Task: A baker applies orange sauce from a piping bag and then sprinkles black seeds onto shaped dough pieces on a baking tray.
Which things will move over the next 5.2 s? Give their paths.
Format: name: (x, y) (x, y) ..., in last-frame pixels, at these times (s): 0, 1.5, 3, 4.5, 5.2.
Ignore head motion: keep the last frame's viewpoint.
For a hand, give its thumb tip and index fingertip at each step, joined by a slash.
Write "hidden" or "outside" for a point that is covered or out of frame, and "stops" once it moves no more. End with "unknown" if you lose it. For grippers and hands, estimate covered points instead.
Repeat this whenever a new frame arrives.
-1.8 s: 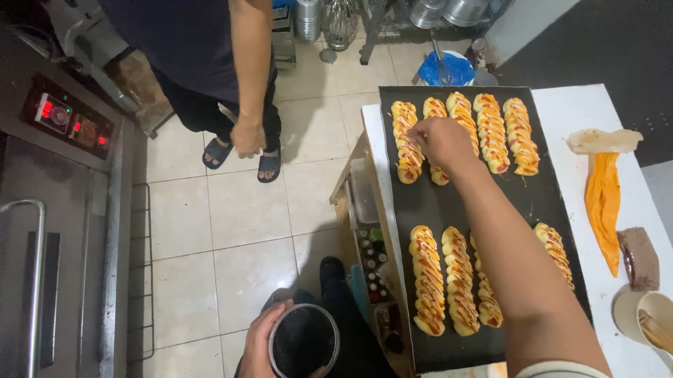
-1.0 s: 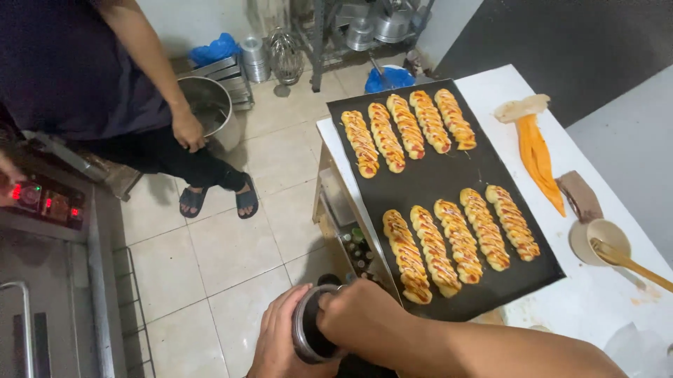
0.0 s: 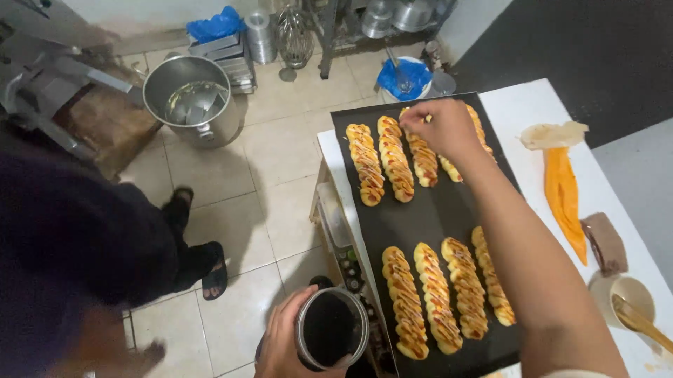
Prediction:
clear plastic jar of black seeds: (331, 330) (260, 76) outside outside outside
left hand: (351, 367)/(313, 287) (279, 113)/(266, 48) outside (346, 17)/outside (349, 14)/outside
right hand: (403, 122)/(402, 121) (415, 173)/(413, 167) (384, 127)/(388, 125) (392, 150)/(398, 147) (397, 171)/(404, 169)

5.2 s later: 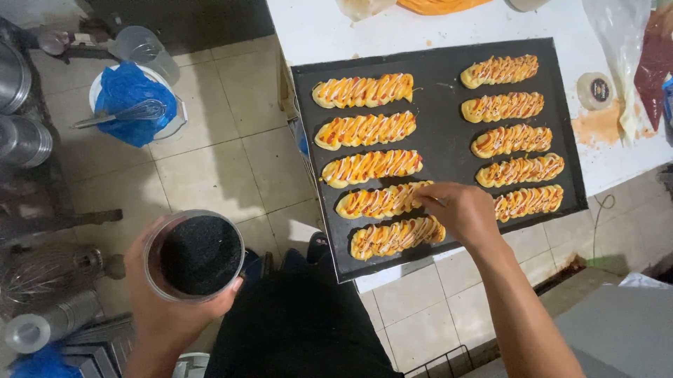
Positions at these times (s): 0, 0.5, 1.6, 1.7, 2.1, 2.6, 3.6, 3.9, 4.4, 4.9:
clear plastic jar of black seeds: (196, 255) (192, 258) (153, 272) (146, 277) (134, 285) (125, 290) (237, 307) (260, 291) (273, 239) (227, 142)
left hand: (236, 287)/(178, 222) (231, 288)/(169, 227) (200, 299)/(109, 248) (194, 302)/(105, 252) (185, 307)/(93, 263) (172, 316)/(82, 266) (261, 337)/(222, 262) (286, 326)/(249, 248) (289, 282)/(275, 196) (215, 179)/(236, 103)
right hand: (420, 200)/(417, 191) (439, 194)/(437, 189) (427, 195)/(426, 195) (429, 191)/(424, 195) (419, 196)/(414, 192) (430, 192)/(425, 191) (262, 335)/(259, 345) (292, 302)/(280, 301) (290, 255)/(280, 252) (357, 226)/(358, 220)

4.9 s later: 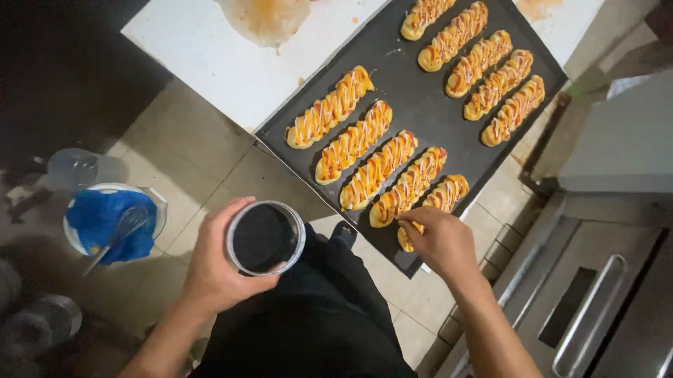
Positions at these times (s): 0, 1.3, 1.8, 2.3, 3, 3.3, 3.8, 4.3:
clear plastic jar of black seeds: (264, 238) (281, 219) (263, 157) (256, 171) (247, 167) (224, 140) (192, 116) (203, 112)
left hand: (277, 275)/(247, 202) (300, 253)/(255, 184) (261, 194)/(259, 115) (248, 205)/(274, 136) (239, 205)/(266, 132) (212, 176)/(229, 99) (185, 158)/(190, 75) (196, 155)/(202, 73)
right hand: (403, 225)/(399, 219) (383, 178)/(380, 175) (407, 145)/(406, 140) (262, 188)/(260, 179) (253, 172)/(252, 168) (411, 152)/(414, 155) (410, 146)/(408, 145) (396, 153)/(398, 156)

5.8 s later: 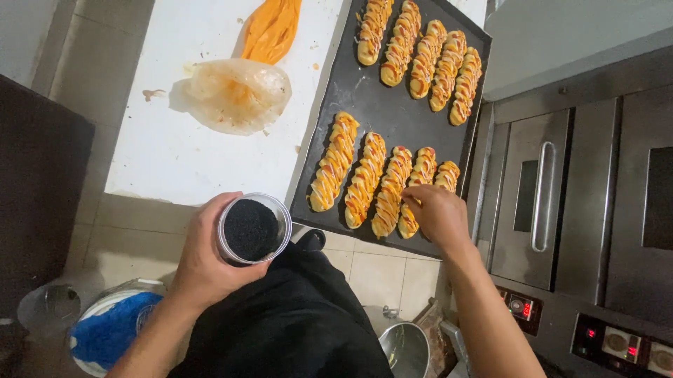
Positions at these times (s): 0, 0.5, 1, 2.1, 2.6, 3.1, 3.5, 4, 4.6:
clear plastic jar of black seeds: (253, 229) (252, 230) (255, 230) (366, 295) (351, 284) (256, 231) (220, 189) (201, 194) (246, 217)
left hand: (268, 264)/(231, 198) (266, 263)/(228, 199) (267, 265)/(232, 200) (376, 319)/(362, 263) (368, 311)/(337, 256) (278, 269)/(240, 195) (233, 239)/(208, 142) (212, 242)/(186, 145) (257, 257)/(236, 176)
right hand: (406, 201)/(403, 195) (404, 219)/(398, 212) (403, 207)/(399, 200) (372, 294)/(372, 305) (421, 238)/(416, 234) (397, 214)/(394, 210) (403, 199)/(401, 198) (420, 164)/(413, 164) (413, 164)/(408, 164)

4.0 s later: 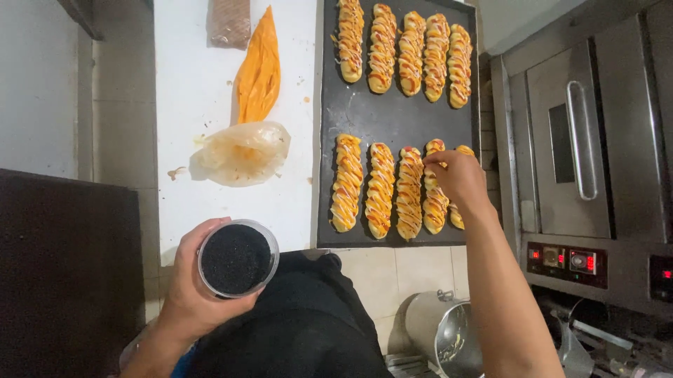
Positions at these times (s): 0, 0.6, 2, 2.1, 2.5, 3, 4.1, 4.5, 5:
clear plastic jar of black seeds: (238, 259) (280, 267) (354, 270) (340, 260) (314, 244) (270, 220) (228, 211) (226, 210) (225, 206)
left hand: (257, 296)/(215, 223) (298, 299)/(262, 235) (362, 305)/(357, 235) (349, 294)/(344, 225) (306, 281)/(326, 212) (260, 261)/(265, 186) (234, 254)/(217, 176) (231, 252)/(215, 175) (229, 249)/(215, 171)
right hand: (430, 164)/(424, 164) (422, 168)/(418, 167) (364, 274)/(363, 282) (352, 268)/(353, 276) (316, 257)/(326, 263) (398, 147)/(398, 144) (392, 164)/(392, 162) (391, 172)/(391, 168) (391, 182)/(392, 178)

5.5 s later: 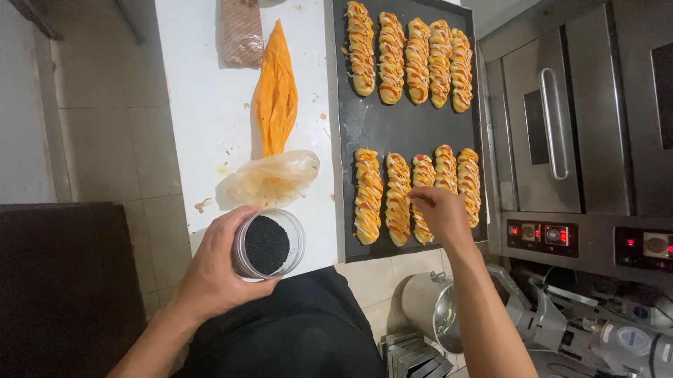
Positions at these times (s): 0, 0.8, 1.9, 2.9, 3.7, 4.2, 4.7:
clear plastic jar of black seeds: (268, 244) (269, 245) (292, 248) (299, 263) (259, 249) (259, 249) (248, 251)
left hand: (276, 285)/(255, 212) (276, 286)/(256, 213) (296, 288)/(285, 216) (301, 302)/(306, 228) (268, 286)/(248, 213) (267, 286)/(246, 211) (264, 289)/(233, 217)
right hand: (413, 199)/(409, 194) (413, 220)/(410, 213) (420, 224)/(411, 210) (323, 279)/(327, 284) (409, 229)/(406, 227) (412, 223)/(411, 213) (388, 158)/(381, 155)

